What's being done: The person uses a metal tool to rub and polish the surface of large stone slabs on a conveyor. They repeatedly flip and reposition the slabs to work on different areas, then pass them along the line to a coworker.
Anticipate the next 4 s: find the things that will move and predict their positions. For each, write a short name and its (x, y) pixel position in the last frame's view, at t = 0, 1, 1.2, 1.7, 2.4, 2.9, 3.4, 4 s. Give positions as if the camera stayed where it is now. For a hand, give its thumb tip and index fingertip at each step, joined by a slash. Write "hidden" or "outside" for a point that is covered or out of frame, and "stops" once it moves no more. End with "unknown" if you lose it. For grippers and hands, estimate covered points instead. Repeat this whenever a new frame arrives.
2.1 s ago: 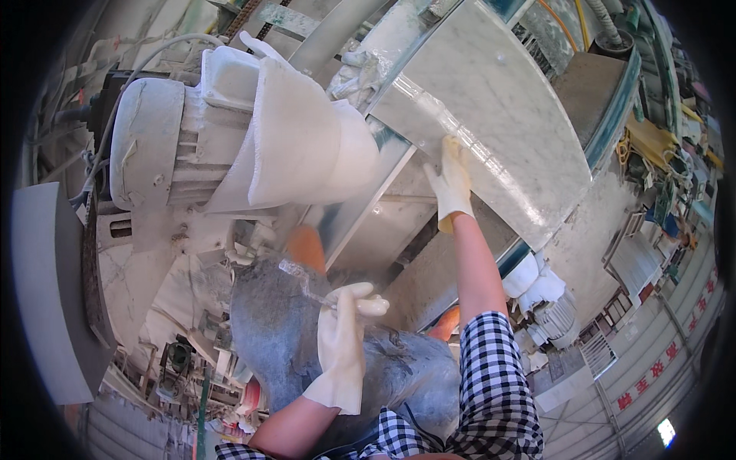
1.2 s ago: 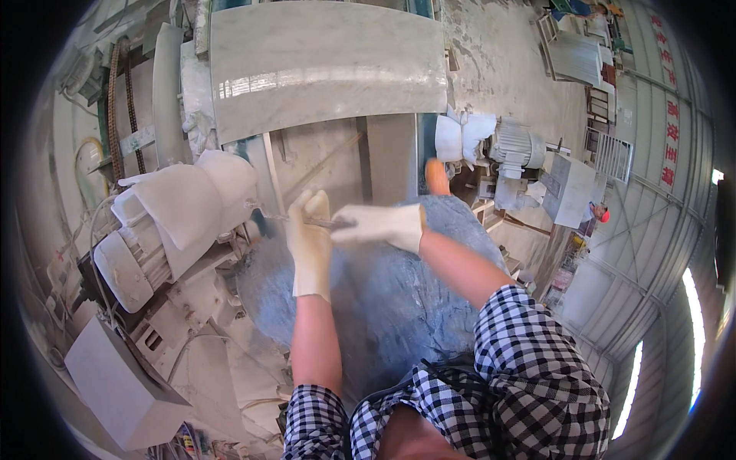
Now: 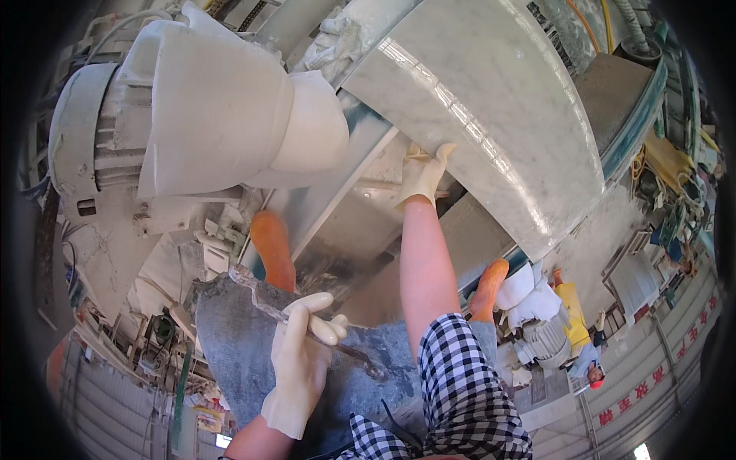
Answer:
metal offset ring wrench: (308, 327) (293, 325) (291, 317) (394, 223) (414, 151) (412, 148) (430, 195) (300, 382)
left hand: (298, 305)/(322, 298) (293, 303)/(322, 296) (292, 293)/(321, 288) (395, 222)/(397, 217) (429, 142)/(424, 149) (425, 141)/(421, 149) (433, 193)/(441, 197) (266, 356)/(293, 322)
right hand: (455, 141)/(445, 129) (457, 144)/(441, 133) (453, 143)/(435, 136) (531, 217)/(513, 220) (525, 225)/(510, 219) (521, 225)/(507, 219) (453, 237)/(449, 233) (390, 405)/(384, 347)

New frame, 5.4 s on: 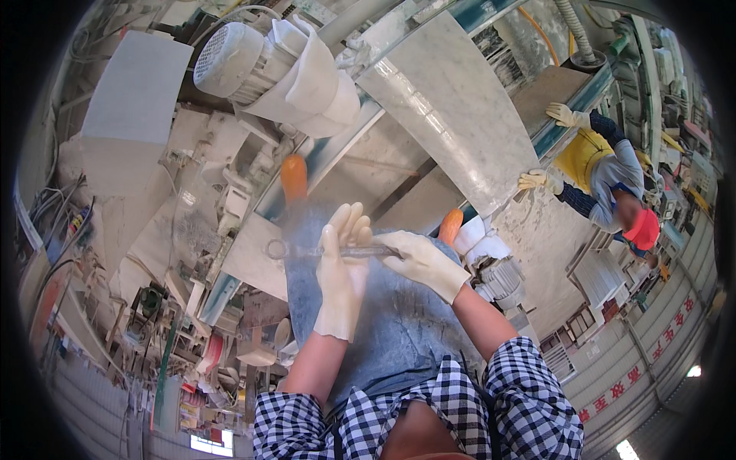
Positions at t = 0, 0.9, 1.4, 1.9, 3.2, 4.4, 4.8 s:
metal offset ring wrench: (333, 251) (361, 158) (389, 137) (372, 124) (390, 125) (409, 154) (424, 118)
large polished marble slab: (454, 113) (454, 113) (442, 106) (445, 114) (450, 108) (478, 88) (477, 85)
left hand: (323, 225)/(343, 207) (371, 149)/(371, 148) (396, 129)/(397, 135) (376, 105)/(375, 113) (394, 107)/(392, 116) (415, 159)/(408, 168) (420, 113)/(417, 116)
right hand: (383, 260)/(374, 244) (458, 192)/(440, 192) (467, 181)/(456, 176) (455, 170)/(443, 165) (474, 180)/(465, 170) (472, 130)/(464, 125) (469, 131)/(460, 124)

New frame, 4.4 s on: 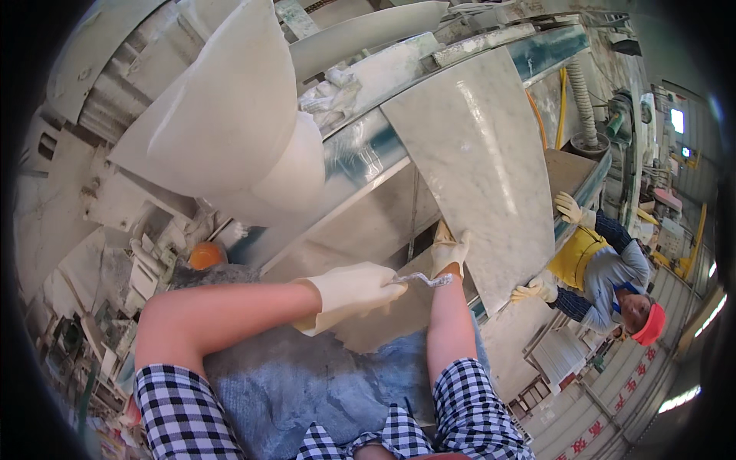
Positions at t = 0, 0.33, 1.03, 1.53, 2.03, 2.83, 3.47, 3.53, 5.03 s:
metal offset ring wrench: (397, 279) (420, 213) (419, 177) (415, 176) (417, 171) (405, 175) (404, 170) (405, 170) (393, 179)
large polished marble slab: (483, 172) (487, 168) (484, 175) (481, 171) (481, 168) (470, 179) (476, 167) (476, 167) (471, 182)
left hand: (407, 292)/(391, 301) (417, 205)/(409, 209) (432, 171)/(427, 181) (429, 173)/(422, 184) (432, 169)/(425, 183) (419, 169)/(414, 188) (418, 163)/(413, 176) (417, 161)/(412, 174) (408, 161)/(404, 174)
right hand: (468, 229)/(456, 220) (466, 231)/(455, 219) (464, 229)/(454, 221) (457, 233)/(445, 225) (463, 234)/(451, 227) (458, 234)/(442, 229) (511, 303)/(506, 302) (503, 307)/(497, 306) (473, 281)/(462, 271)

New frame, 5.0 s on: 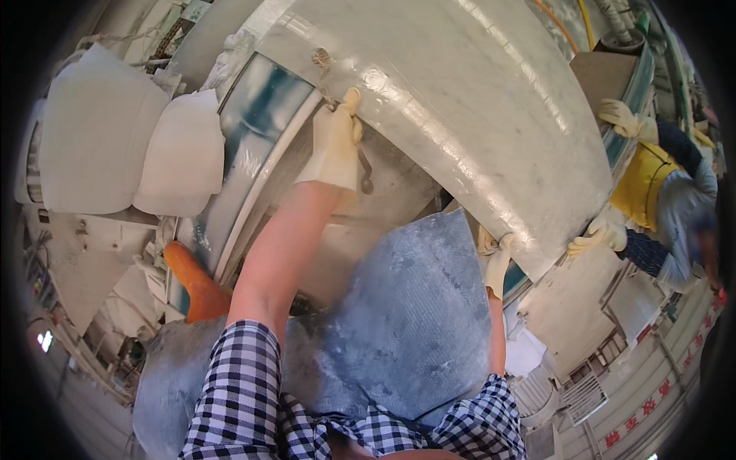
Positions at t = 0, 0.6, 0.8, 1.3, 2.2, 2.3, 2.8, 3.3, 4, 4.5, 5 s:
metal offset ring wrench: (342, 118) (375, 189) (387, 269) (240, 455) (552, 398) (570, 363) (555, 416) outside outside outside outside
large polished marble slab: (471, 98) (488, 103) stops
left hand: (354, 91)/(353, 108) (380, 181)/(388, 201) (401, 268)/(415, 268) (149, 446)/(232, 420) (143, 407)/(147, 393) (139, 419)/(137, 400) (143, 420)/(146, 414) unknown
right hand: (511, 231)/(497, 218) (479, 283)/(471, 280) (526, 297)/(522, 286) outside/(312, 436) (539, 415)/(544, 404) (551, 401)/(552, 393) (525, 438)/(517, 438) outside outside outside outside

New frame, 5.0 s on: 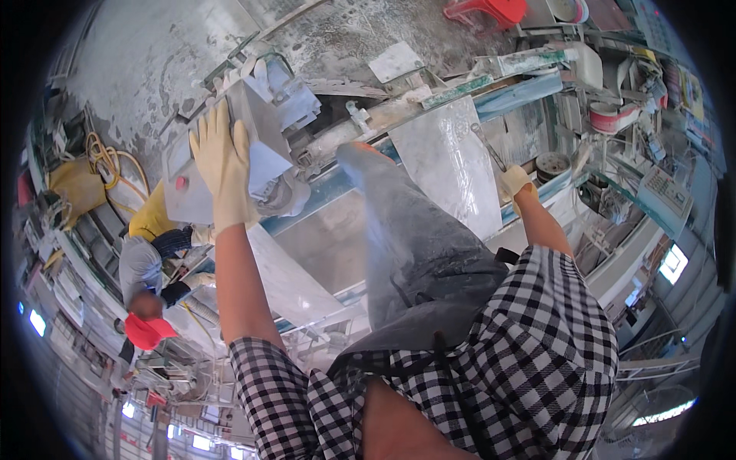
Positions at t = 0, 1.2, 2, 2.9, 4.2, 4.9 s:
metal offset ring wrench: (496, 158) (500, 244) (577, 150) (581, 79) outside outside
left hand: (241, 120)/(227, 98) (245, 123)/(225, 101) (225, 149)/(205, 148) (204, 179)/(188, 176) (303, 61)/(292, 64) (407, 55)/(409, 57)
right hand: (499, 174)/(499, 178) (494, 259)/(494, 263) (575, 157)/(574, 162) (572, 74)/(570, 77) outside outside

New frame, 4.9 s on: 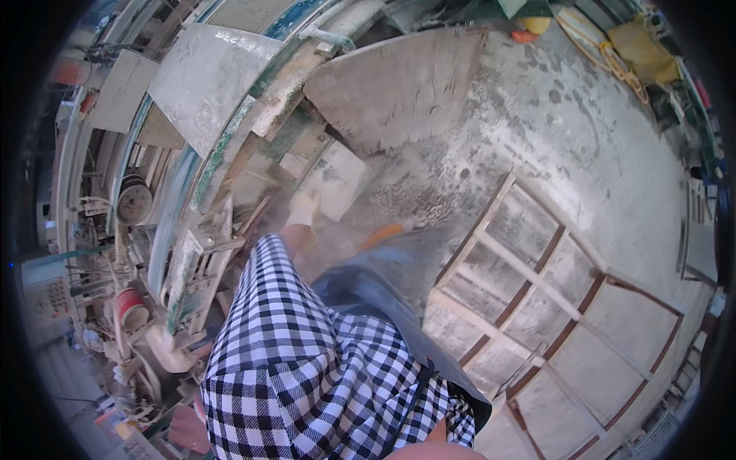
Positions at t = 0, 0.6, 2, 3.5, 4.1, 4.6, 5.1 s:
metal offset ring wrench: (514, 314) (510, 182) (332, 101) (321, 97) (309, 79) (304, 128) (314, 112)
left hand: (319, 193)/(316, 195) (307, 229)/(306, 222) (232, 137)/(226, 123) (231, 136)/(218, 125) stops
right hand: (498, 383)/(497, 382) (512, 208)/(512, 215) (330, 115)/(330, 128) (321, 113)/(324, 120) (312, 95)/(304, 107) (304, 139)/(307, 157) (322, 115)/(332, 131)

